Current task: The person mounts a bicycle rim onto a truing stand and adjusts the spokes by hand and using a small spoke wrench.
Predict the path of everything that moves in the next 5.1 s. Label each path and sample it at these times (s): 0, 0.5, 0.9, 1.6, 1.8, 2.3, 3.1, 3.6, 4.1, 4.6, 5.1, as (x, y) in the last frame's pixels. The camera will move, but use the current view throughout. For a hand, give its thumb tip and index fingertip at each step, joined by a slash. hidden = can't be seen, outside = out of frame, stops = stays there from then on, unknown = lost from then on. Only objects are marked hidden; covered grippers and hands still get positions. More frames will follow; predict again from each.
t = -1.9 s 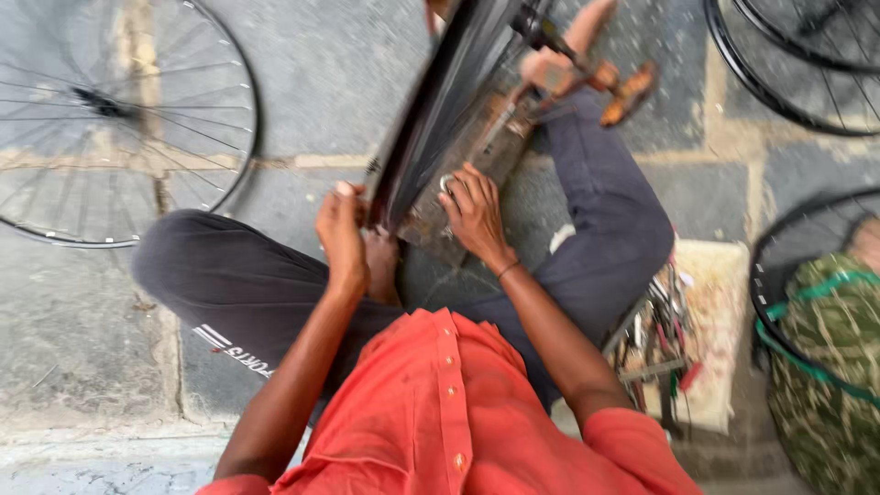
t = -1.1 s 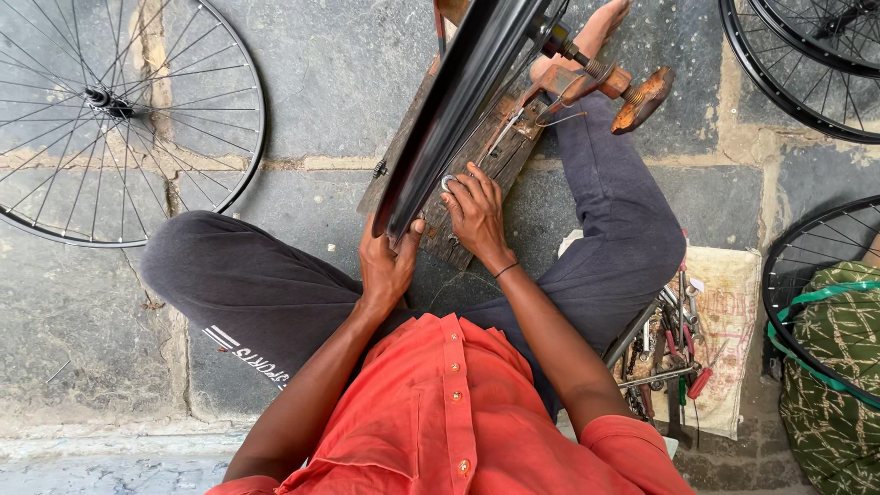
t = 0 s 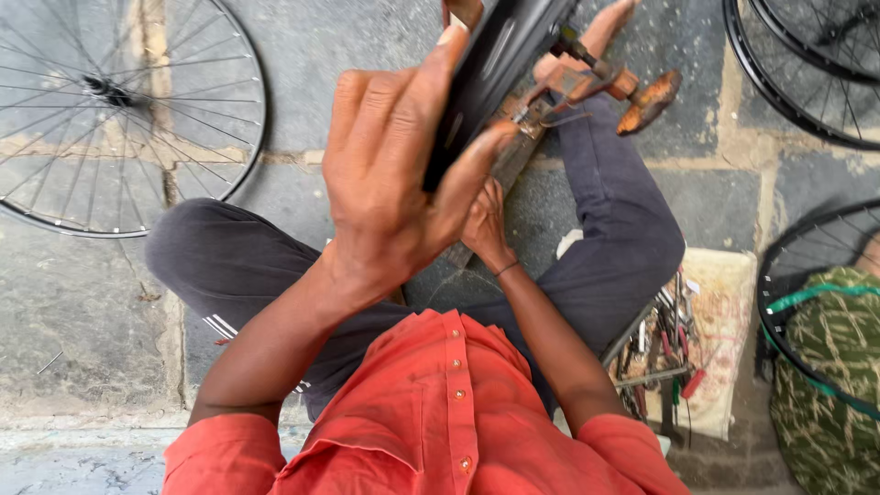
black spoked bicycle wheel: (502, 62) (456, 96) (451, 96) outside outside outside (557, 18) (550, 28) (518, 31) (518, 31) (497, 41)
small round silver spoke wrench: (444, 180) (443, 178) (434, 202) (481, 156) (507, 132) (594, 46) (541, 219) (476, 214) (416, 237) (408, 245) (422, 273)
left hand: (499, 130)/(444, 33) (417, 220)/(402, 212) (398, 246)/(371, 212) (490, 190)/(446, 135) (502, 188)/(445, 120) (565, 151)/(524, 17) (443, 160)/(427, 149) (443, 154)/(423, 139) stops
right hand: (445, 207)/(456, 179) (442, 191)/(445, 178) (435, 217)/(443, 199) (454, 186)/(438, 123) (448, 183)/(483, 121) (579, 107)/(587, 72) (551, 229)/(545, 228) (484, 217)/(474, 216) (388, 238)/(419, 241) (389, 230)/(413, 241) (383, 261)/(410, 268)

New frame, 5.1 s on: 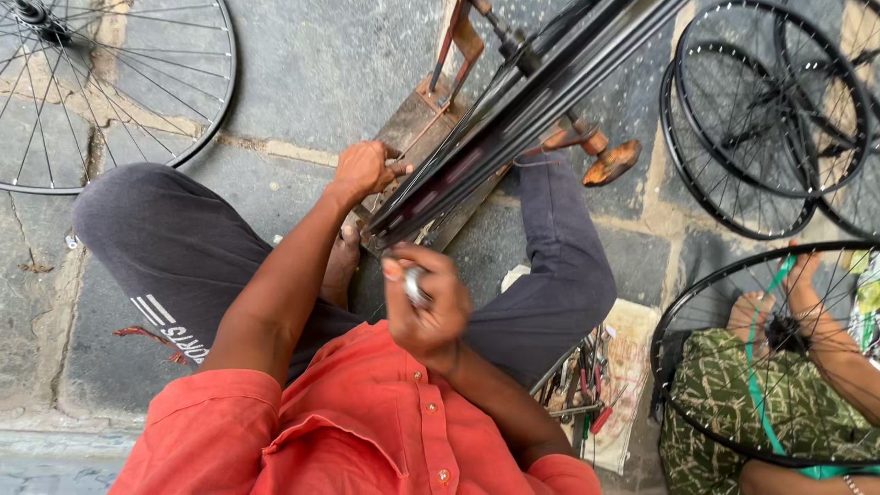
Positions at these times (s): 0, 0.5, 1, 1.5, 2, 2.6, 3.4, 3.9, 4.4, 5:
black spoked bicycle wheel: (525, 96) (522, 111) (509, 112) (484, 109) (559, 97) (630, 99) (489, 97) (484, 104) (481, 105) (460, 106)
small round silver spoke wrench: (415, 285) (410, 275) (389, 251) (437, 211) hidden hidden (469, 242) (453, 243) (426, 230) hidden
left hand: (413, 175)/(394, 160) (411, 175)/(391, 159) (407, 172)/(390, 157) (388, 178)/(373, 156) (448, 223)/(433, 200) (571, 145)/(566, 103) (395, 167)/(382, 165) (402, 162)/(367, 169) (404, 164)/(368, 173) (385, 156)/(372, 153)
right hand: (378, 268)/(404, 278) (382, 251)/(415, 279) (376, 239)/(387, 230) (429, 226)/(442, 215) (449, 233)/(457, 197) (521, 175)/(549, 154) (470, 247)/(463, 248) (455, 245)/(448, 246) (418, 241)/(427, 232) (409, 197)/(414, 188)

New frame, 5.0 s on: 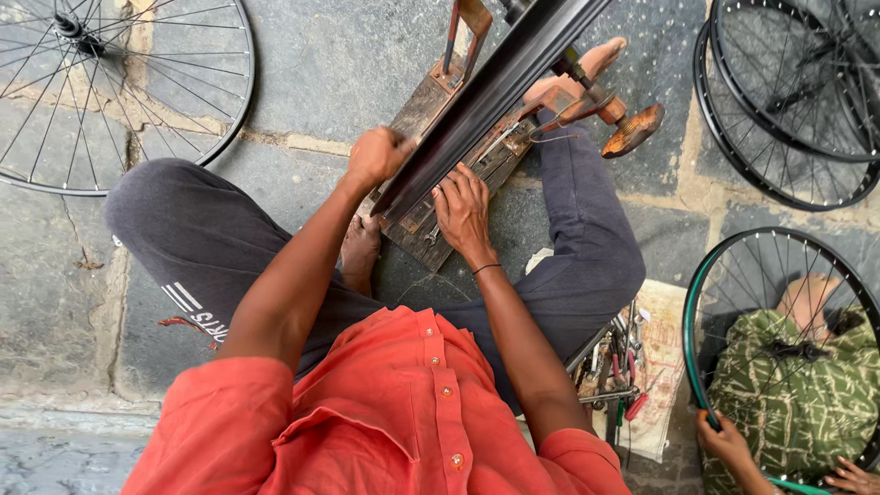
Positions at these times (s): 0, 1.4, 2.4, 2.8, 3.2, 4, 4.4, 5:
black spoked bicycle wheel: (488, 94) (477, 86) (475, 77) (559, 65) (607, 51) (509, 86) (467, 88) (465, 92)
small round silver spoke wrench: hidden (435, 183) (433, 192) hidden hidden (517, 190) (431, 196) (430, 194)
left hand: (414, 149)/(402, 147) (416, 226)/(396, 204) (394, 233)/(379, 203) (459, 203)/(429, 139) (504, 168)/(471, 96) (353, 191)/(383, 192) (352, 200)/(364, 200) (415, 219)/(401, 199)
right hand: (438, 189)/(443, 181) (434, 196)/(436, 184) (434, 205)/(438, 192) (467, 185)/(481, 146) (486, 127)/(521, 105) (512, 189)/(510, 193) (423, 208)/(430, 196) (424, 205)/(430, 193)

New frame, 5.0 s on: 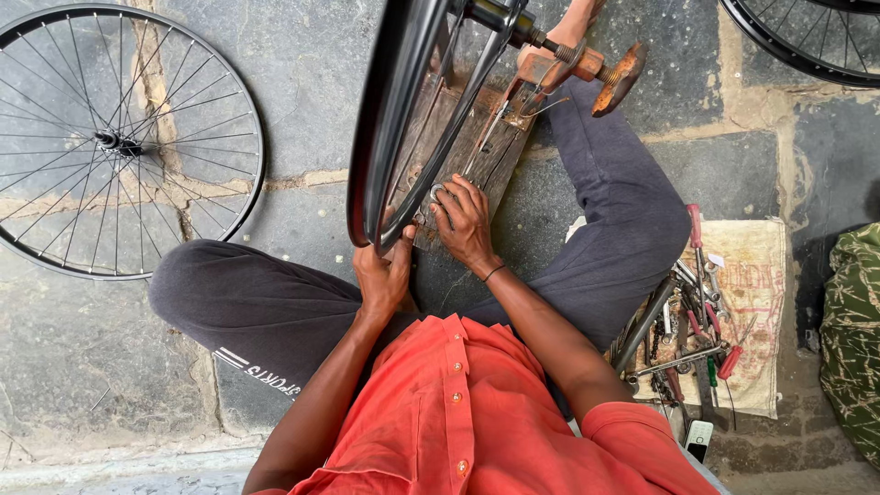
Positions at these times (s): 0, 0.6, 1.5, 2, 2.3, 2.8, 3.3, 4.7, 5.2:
black spoked bicycle wheel: (424, 85) (418, 84) (416, 95) (425, 98) (404, 101) (421, 85) outside outside outside
small round silver spoke wrench: (437, 193) (436, 190) (438, 192) (439, 189) (438, 189) (431, 211) hidden (537, 20) hidden
left hand: (412, 228)/(397, 212) (402, 232)/(386, 217) (396, 241)/(379, 234) (411, 176)/(358, 135) (407, 236)/(388, 211) (394, 261)/(367, 237) (417, 195)/(368, 143) (464, 139)/(396, 7) (355, 211)/(364, 208)
right hand: (434, 205)/(438, 192) (435, 205)/(438, 191) (436, 206)/(440, 192) (440, 205)/(442, 193) (437, 206)/(440, 191) (436, 224)/(440, 206) (416, 177)/(367, 110) (539, 71)/(542, 38) (460, 184)/(489, 207)

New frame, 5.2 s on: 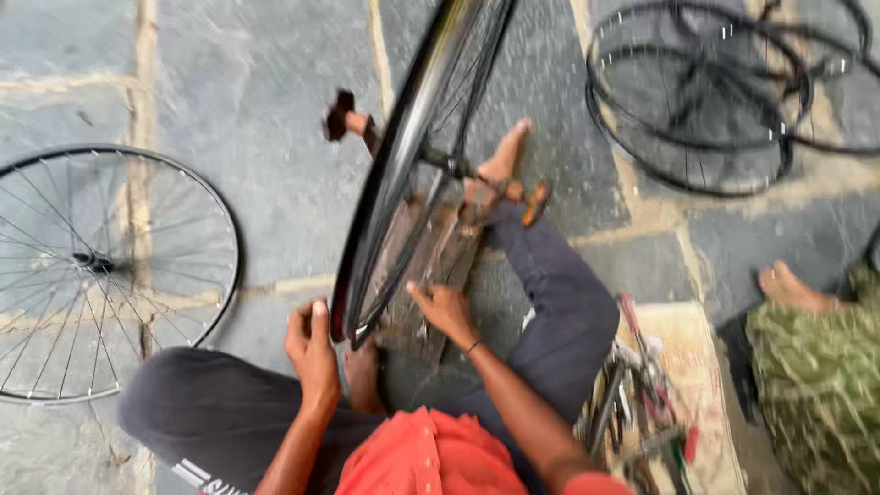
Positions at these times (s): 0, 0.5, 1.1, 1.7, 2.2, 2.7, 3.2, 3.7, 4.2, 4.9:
black spoked bicycle wheel: (417, 154) (411, 168) (399, 200) (402, 206) (394, 207) (393, 210) (393, 203) (403, 194) (409, 173) (385, 181)
small round silver spoke wrench: hidden hidden hidden hidden hidden hidden (428, 290) hidden hidden (463, 239)
left hand: (316, 317)/(324, 315) (341, 339)/(344, 320) (368, 333)/(363, 331) (377, 327)/(372, 331) (366, 327)/(350, 326) (364, 322)/(347, 311) (374, 330)/(365, 325) (380, 326)/(321, 280) (387, 285)/(334, 237) (300, 334)/(308, 306)
right hand: (410, 293)/(437, 313) (399, 287)/(425, 308) (402, 287)/(430, 306) (402, 288)/(431, 308) (402, 289)/(431, 308) (404, 287)/(433, 307) (413, 288)/(434, 297) (374, 304)/(367, 275) (360, 278)/(378, 218) (456, 260)/(465, 244)

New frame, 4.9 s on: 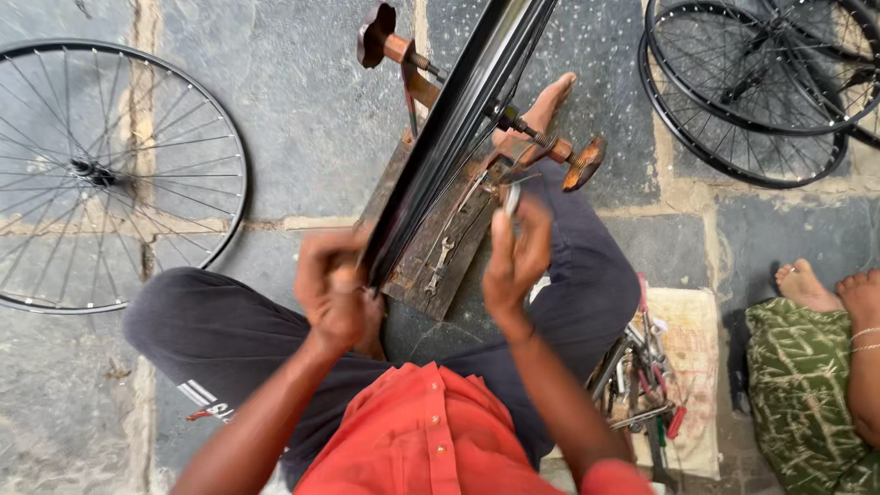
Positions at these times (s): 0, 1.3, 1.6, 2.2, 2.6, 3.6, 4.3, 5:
black spoked bicycle wheel: (461, 117) (458, 180) (456, 178) (437, 175) (436, 174) (423, 179) (434, 174) (485, 120)
small round silver spoke wrench: (513, 199) (481, 279) (472, 277) (389, 299) (392, 288) (392, 295) (438, 274) hidden
left hand: (347, 264)/(358, 237) (403, 228)/(397, 226) (402, 228)/(397, 227) (403, 225)/(393, 225) (388, 225)/(386, 230) (382, 230)/(382, 220) (380, 235)/(373, 229) (394, 225)/(384, 230)
right hand: (503, 220)/(513, 206) (477, 284)/(479, 285) (467, 283)/(471, 284) (368, 291)/(392, 298) (384, 290)/(390, 286) (382, 289)/(395, 288) (423, 282)/(435, 280) (410, 253)/(404, 222)

